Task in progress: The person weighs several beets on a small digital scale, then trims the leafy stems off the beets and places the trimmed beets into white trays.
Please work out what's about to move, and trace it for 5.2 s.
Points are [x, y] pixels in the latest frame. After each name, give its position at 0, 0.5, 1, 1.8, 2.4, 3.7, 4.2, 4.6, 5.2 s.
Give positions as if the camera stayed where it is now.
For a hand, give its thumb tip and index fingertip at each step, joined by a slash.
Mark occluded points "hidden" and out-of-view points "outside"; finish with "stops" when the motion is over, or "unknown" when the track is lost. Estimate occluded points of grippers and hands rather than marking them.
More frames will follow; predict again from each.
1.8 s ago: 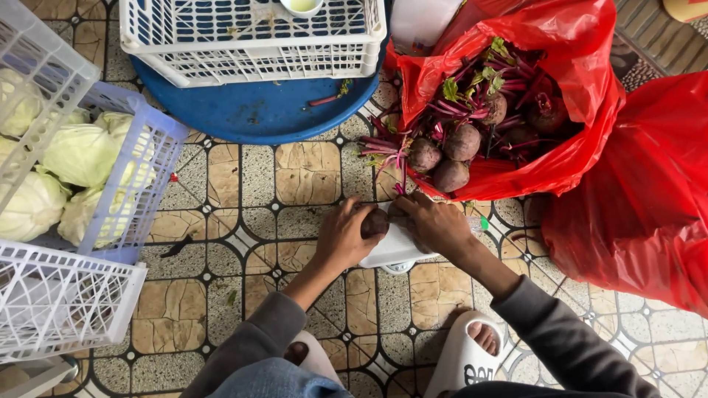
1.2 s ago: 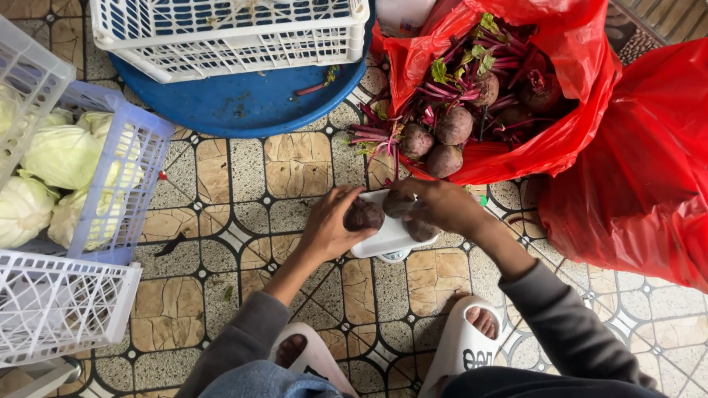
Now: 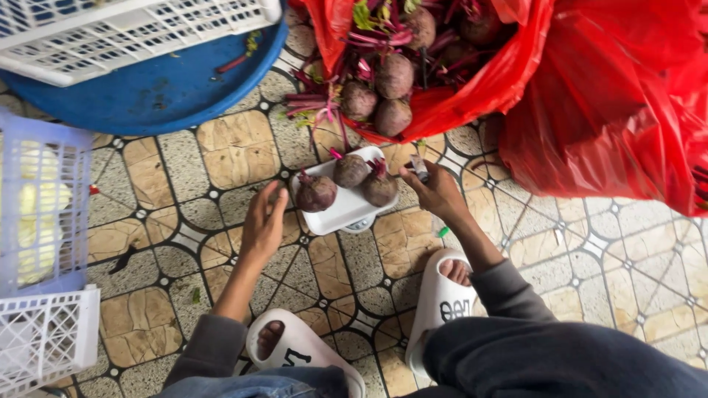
white foam tray: [345, 197] [347, 196] [341, 193] [213, 168] [217, 154] [163, 283] stops
trimmed purple beet: [316, 193] [320, 191] [314, 189] [173, 174] [187, 162] [153, 281] stops
small trimmed beet: [351, 170] [351, 169] [344, 165] [204, 138] [207, 134] [171, 236] stops
trimmed brownish beet: [379, 188] [377, 187] [372, 185] [243, 150] [240, 132] outside stops
green utility knife: [428, 193] [410, 197] [398, 194] [251, 131] [247, 122] outside outside outside hidden
left hand: [287, 187]/[278, 183] [316, 180]/[307, 191] [321, 178]/[317, 190] [175, 170]/[185, 191] [188, 170]/[194, 187] outside unknown
right hand: [400, 177]/[405, 173] [368, 186]/[387, 160] [369, 181]/[379, 171] [223, 152]/[254, 147] [225, 144]/[248, 129] outside [296, 9]/outside [314, 32]/[303, 29] unknown

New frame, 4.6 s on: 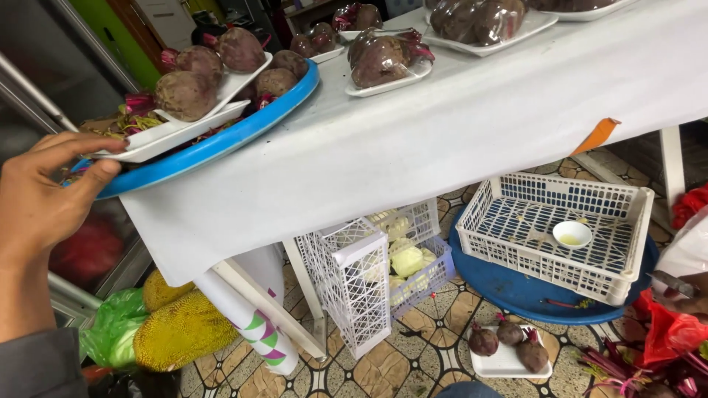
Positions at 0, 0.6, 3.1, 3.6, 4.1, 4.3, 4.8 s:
white foam tray: [177, 135] [189, 117] hidden hidden [639, 196] [684, 280] outside
green utility knife: [677, 285] [366, 65] [296, 90] [545, 182] outside outside outside
foam tray of three large beets: [210, 80] [210, 80] [224, 84] [243, 75] hidden hidden hidden
left hand: [125, 170]/[117, 147] [153, 160]/[151, 140] unknown
right hand: [667, 305]/[655, 298] [308, 67]/[306, 59] [273, 110]/[260, 99] [313, 38]/[310, 31] outside outside outside

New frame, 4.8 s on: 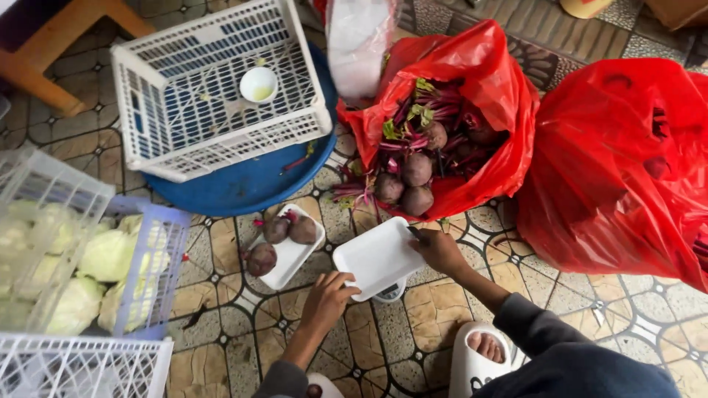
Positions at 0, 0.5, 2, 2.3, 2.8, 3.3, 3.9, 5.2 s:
trimmed beet with stem stub: [417, 200] [417, 200] [370, 257] [356, 272] [360, 270] [358, 280] [362, 279] [363, 273]
green utility knife: [423, 237] [437, 233] [488, 321] [478, 310] [440, 277] [438, 272] [439, 270] [431, 269]
left hand: [346, 295]/[356, 292] [344, 292]/[348, 280] [385, 252]/[355, 257] [368, 270]/[340, 275] [373, 271]/[345, 275] [368, 274]/[343, 274] [369, 275]/[345, 266] [368, 266]/[347, 259]
right hand: [414, 246]/[414, 238] [419, 238]/[425, 223] [474, 311]/[469, 308] [454, 298]/[458, 289] [417, 273]/[427, 270] [412, 263]/[423, 265] [416, 263]/[425, 262] [411, 269]/[419, 266]

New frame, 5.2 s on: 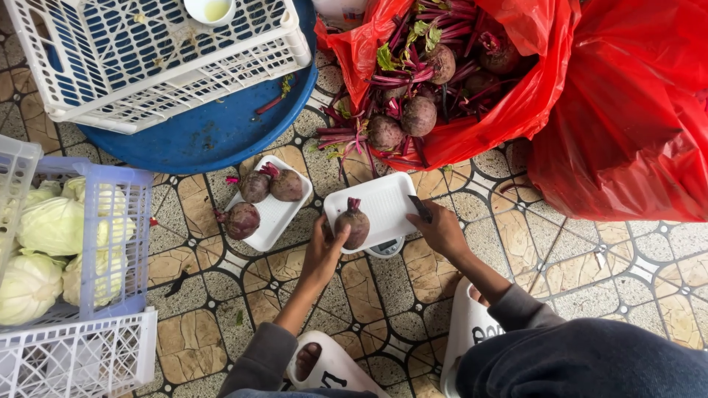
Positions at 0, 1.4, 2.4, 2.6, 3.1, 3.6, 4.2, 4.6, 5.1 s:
green utility knife: [427, 217] [433, 217] [434, 211] [434, 211] [435, 210] [463, 204] [481, 155] [493, 144] [577, 78]
open red plastic bag of beets: [456, 72] [456, 72] [456, 72] [456, 72] [456, 72] [456, 72] [456, 72] [456, 72] [456, 46]
left hand: [357, 222]/[334, 212] [337, 210]/[340, 214] [356, 238]/[343, 241] [357, 239]/[341, 240] [361, 241]/[346, 241] [360, 236]/[345, 239] [364, 235]/[348, 234] [365, 233]/[350, 232] [358, 236]/[352, 232]
right hand: [405, 217]/[414, 212] [403, 216]/[416, 207] [408, 211]/[420, 208] [408, 211]/[420, 208] [408, 211]/[419, 201] [440, 191]/[448, 184] [460, 158]/[464, 140] [457, 136]/[448, 121] [539, 69]/[537, 45]

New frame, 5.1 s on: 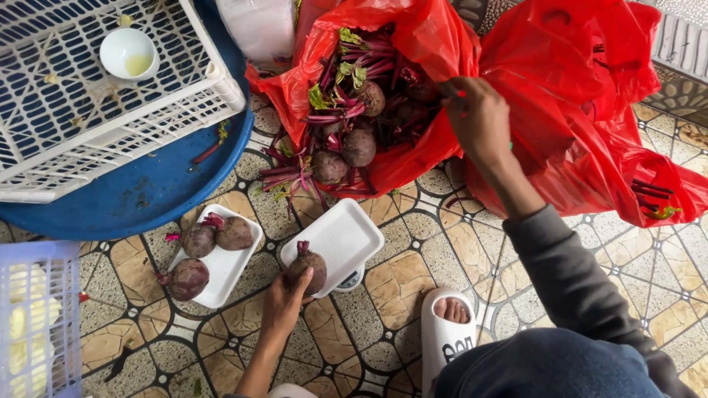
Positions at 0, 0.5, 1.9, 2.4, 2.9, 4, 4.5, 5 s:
green utility knife: [478, 114] [418, 151] outside outside hidden outside [460, 80] [445, 94]
open red plastic bag of beets: [376, 94] [380, 93] [372, 71] [369, 70] [352, 60] [368, 65] stops
large beet with long leafy stems: hidden hidden [421, 80] [421, 80] hidden [412, 61] [412, 87] [415, 93]
right hand: [448, 108]/[443, 90] [406, 138]/[387, 113] [466, 8]/outside outside outside [434, 0]/outside [439, 36]/[443, 50] [429, 25]/[422, 43]

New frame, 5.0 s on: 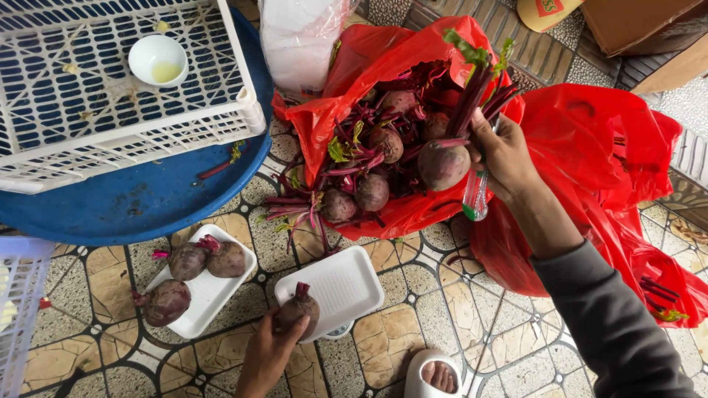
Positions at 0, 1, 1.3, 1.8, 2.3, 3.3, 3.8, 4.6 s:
green utility knife: [480, 177] [412, 160] [457, 151] [402, 134] [357, 120] [386, 168] [463, 158] [406, 131]
large beet with long leafy stems: [444, 164] [443, 146] stops
round beet with stems: [386, 145] [379, 144] [409, 119] [425, 125] [425, 125] [425, 125] hidden hidden
pale brown beet: hidden hidden [342, 156] [342, 156] [342, 156] [336, 166] [398, 154] [411, 83]
left hand: [305, 324]/[291, 312] [304, 321]/[285, 307] [303, 321]/[286, 306] [301, 318]/[283, 301] [297, 316]/[284, 304] [300, 318]/[282, 302] stops
right hand: [477, 114]/[467, 126] [373, 167]/[368, 143] [427, 101]/[432, 92] [359, 160]/[353, 146] [332, 129]/[308, 118] [340, 174]/[345, 141] [401, 147]/[408, 139] [365, 116]/[361, 103]

